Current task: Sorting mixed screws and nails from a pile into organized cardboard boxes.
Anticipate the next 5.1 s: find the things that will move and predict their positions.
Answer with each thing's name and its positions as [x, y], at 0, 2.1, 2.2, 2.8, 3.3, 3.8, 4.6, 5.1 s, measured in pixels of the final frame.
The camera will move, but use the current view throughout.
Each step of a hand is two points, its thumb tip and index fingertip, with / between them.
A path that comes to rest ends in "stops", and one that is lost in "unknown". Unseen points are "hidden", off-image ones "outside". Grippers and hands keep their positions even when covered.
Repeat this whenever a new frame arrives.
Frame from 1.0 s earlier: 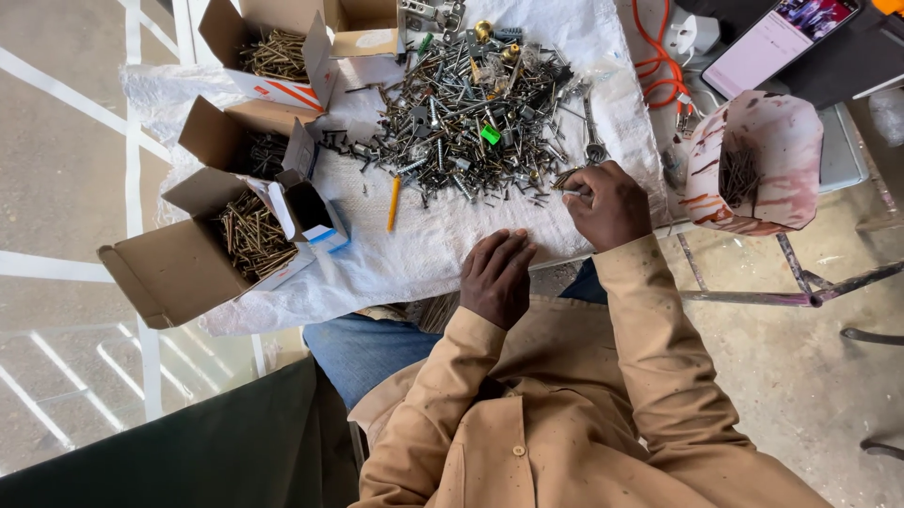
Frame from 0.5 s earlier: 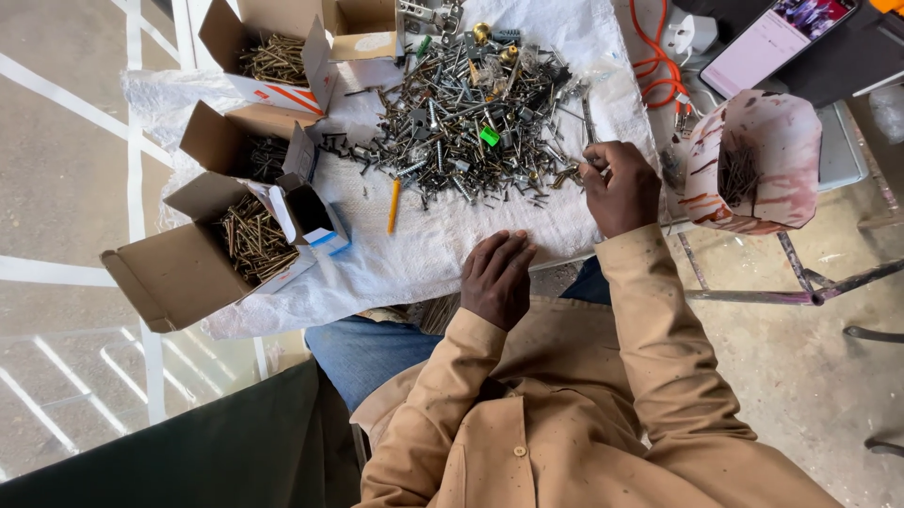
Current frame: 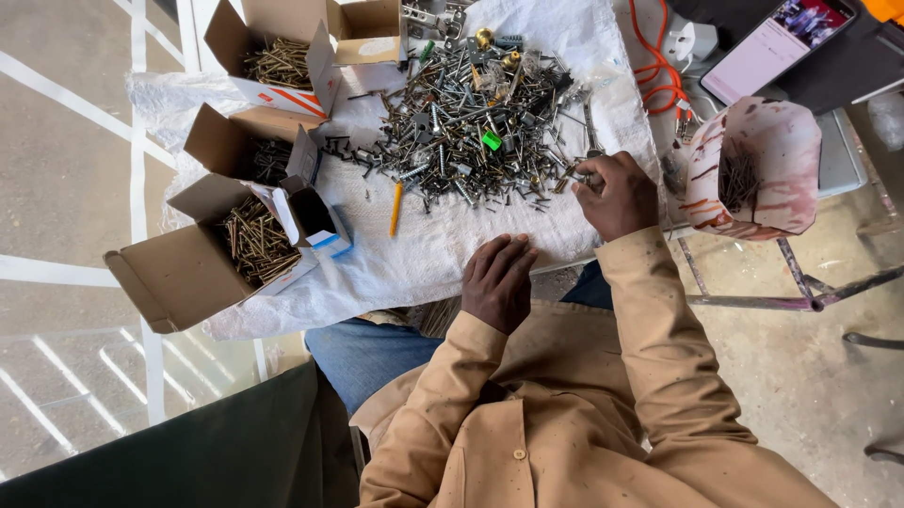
handful of small black screws: hidden hidden hidden hidden [513, 223] [510, 229] [481, 233] [480, 226]
right hand: [580, 189]/[582, 174] [566, 235]/[550, 225] [565, 237]/[547, 221] [544, 216]/[544, 203] [530, 225]/[529, 216] [524, 231]/[523, 222] [567, 201]/[568, 191] [548, 217]/[547, 211]

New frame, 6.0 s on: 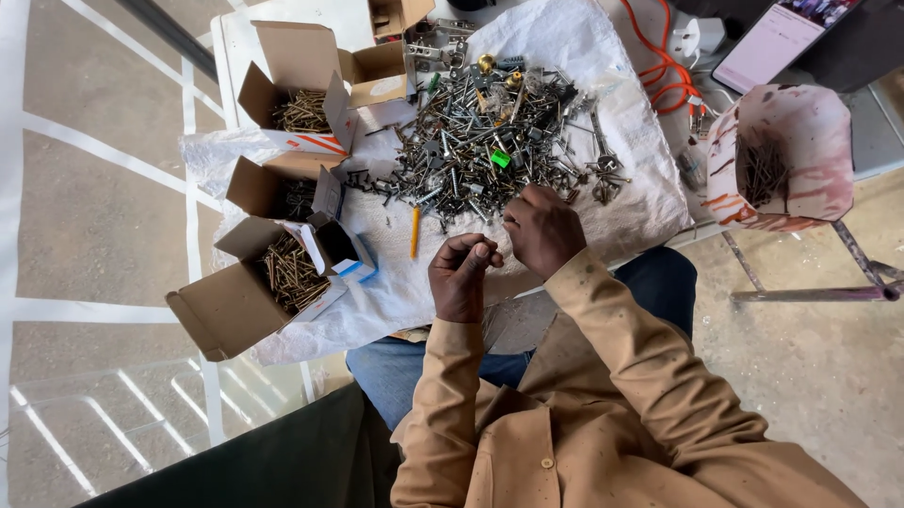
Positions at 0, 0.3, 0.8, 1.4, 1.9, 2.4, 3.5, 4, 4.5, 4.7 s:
handful of small black screws: [484, 244] [485, 240] [495, 237] [466, 243] [446, 239] [456, 243] [456, 249] [450, 245] stops
left hand: [484, 245]/[481, 238] [484, 243]/[481, 233] [494, 245]/[489, 230] [466, 241]/[465, 237] [446, 242]/[443, 236] [453, 245]/[453, 235] [453, 246]/[449, 236] stops
right hand: [508, 226]/[512, 222] [512, 220]/[516, 218] [488, 237]/[492, 242] [513, 217]/[515, 209] [506, 220]/[509, 216] [462, 234]/[464, 232] [474, 203]/[471, 206] [466, 212]/[461, 207] [464, 216]/[465, 207] [465, 213]/[469, 207]

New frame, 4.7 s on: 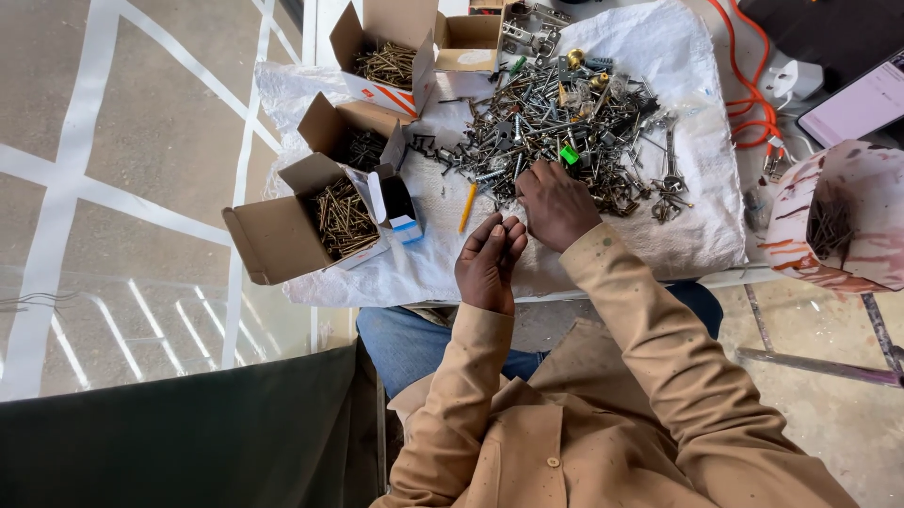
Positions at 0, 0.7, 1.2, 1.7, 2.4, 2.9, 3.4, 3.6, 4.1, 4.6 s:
handful of small black screws: [503, 230] [503, 228] [498, 234] [492, 247] [487, 257] [489, 255] [490, 254] [489, 250] [485, 253] [400, 158]
left hand: [503, 227]/[499, 217] [498, 225]/[501, 215] [492, 226]/[497, 216] [484, 239]/[491, 220] [488, 247]/[491, 221] [490, 244]/[492, 220] [487, 233]/[494, 218] [480, 233]/[492, 219] [471, 222]/[491, 227] [394, 115]/[403, 134]
right hand: [523, 200]/[528, 195] [514, 203]/[506, 199] [523, 196]/[519, 189] [508, 211]/[507, 197] [518, 199]/[517, 190] [552, 186]/[548, 179] [519, 214]/[516, 203] [501, 224]/[490, 222] [520, 205]/[513, 201] [530, 210]/[527, 209]

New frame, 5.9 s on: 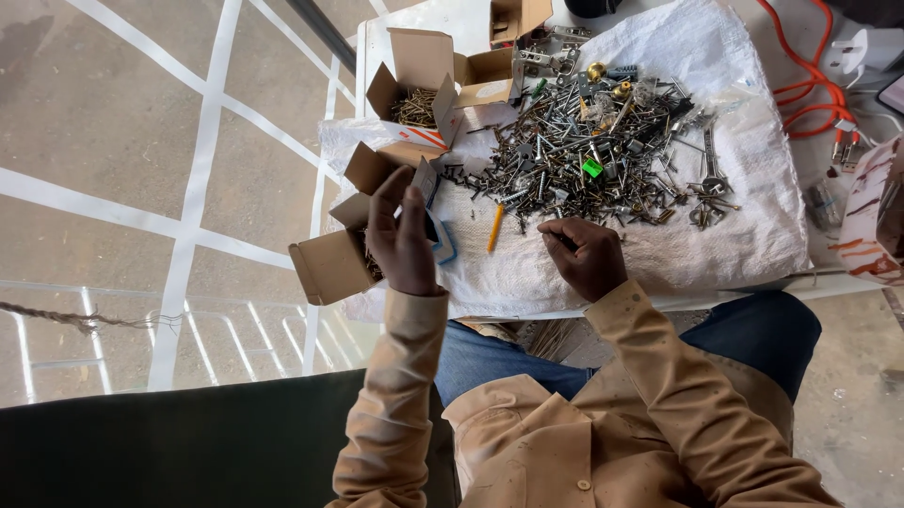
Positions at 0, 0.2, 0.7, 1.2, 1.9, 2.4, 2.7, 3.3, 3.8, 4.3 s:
yellow pencil: [496, 229] [496, 229] [499, 216] [573, 229] outside outside stops
thin metal screw: hidden hidden hidden hidden hidden hidden hidden [561, 246] [515, 245] [517, 241]
left hand: [416, 188]/[410, 173] [510, 215]/[502, 203] [507, 226]/[500, 209] [566, 237]/[562, 236] [577, 265]/[574, 263] [575, 265]/[569, 267] [569, 262]/[562, 263] [545, 257]/[548, 256] [511, 249]/[514, 245] [513, 243]/[511, 242]
right hand: [546, 230]/[542, 230] [547, 232]/[541, 229] [552, 239]/[545, 235] [569, 232]/[566, 231] outside [717, 156]/[721, 147] [704, 153]/[715, 153] [572, 240]/[572, 231] [576, 184]/[590, 182] [524, 243]/[523, 241]

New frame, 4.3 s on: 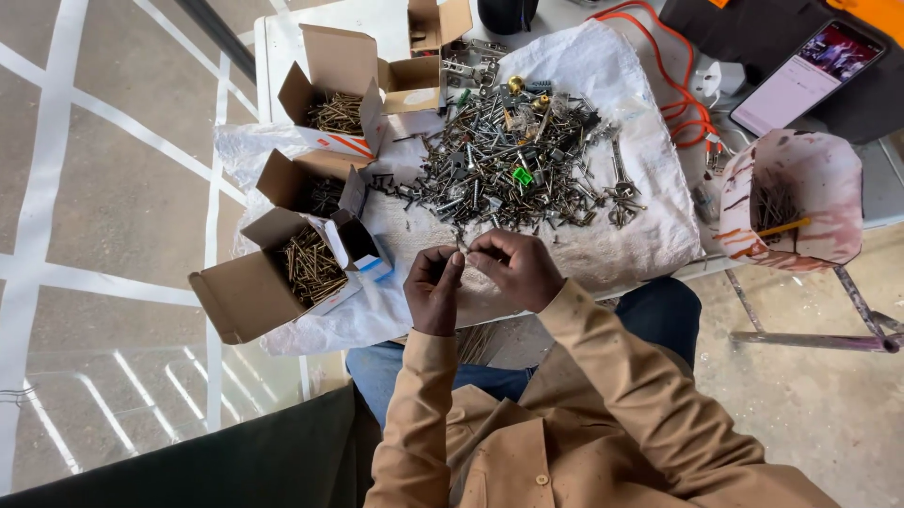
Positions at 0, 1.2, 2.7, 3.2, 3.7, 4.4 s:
thin metal screw: [462, 250] [479, 256] hidden hidden hidden hidden
left hand: [456, 252]/[453, 252] [483, 264]/[477, 266] [529, 257]/[524, 254] [561, 209]/[556, 201] [501, 199]/[501, 199] [499, 210]/[500, 209]
right hand: [471, 251]/[469, 249] [492, 265]/[485, 266] [595, 221]/[594, 211] [607, 208]/[606, 204] stops

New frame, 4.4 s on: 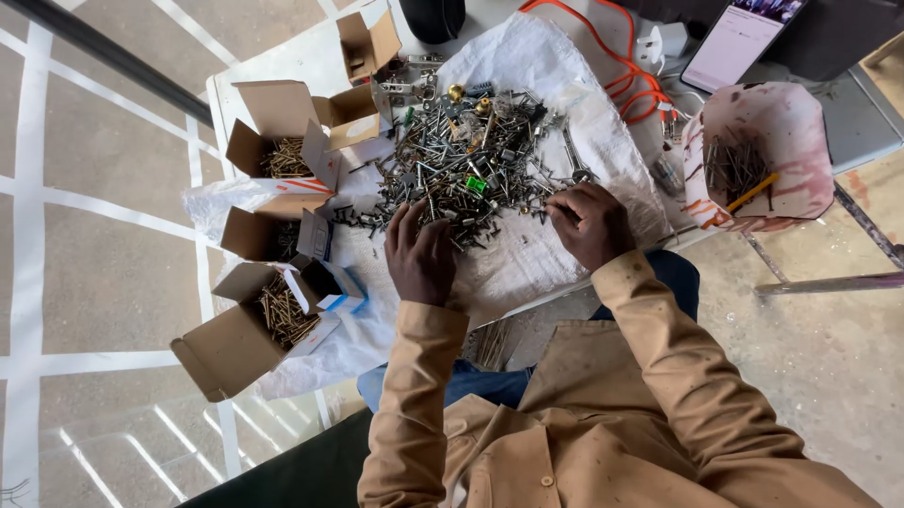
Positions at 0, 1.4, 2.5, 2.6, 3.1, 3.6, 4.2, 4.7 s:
few small dark screws: hidden hidden [409, 289] [398, 290] [416, 270] [408, 272] [397, 292] [393, 286]
left hand: [447, 224]/[447, 223] [451, 291]/[446, 292] [410, 286]/[412, 283] [395, 288]/[398, 286] [410, 277]/[410, 276] [404, 278]/[406, 273] [402, 284]/[405, 283] [395, 281]/[398, 281]
right hand: [549, 204]/[548, 202] [491, 224]/[491, 215] [434, 257]/[438, 254] [441, 256]/[442, 249] [421, 258]/[421, 252] [412, 270]/[418, 260] [414, 255]/[424, 252] [438, 243]/[434, 237]

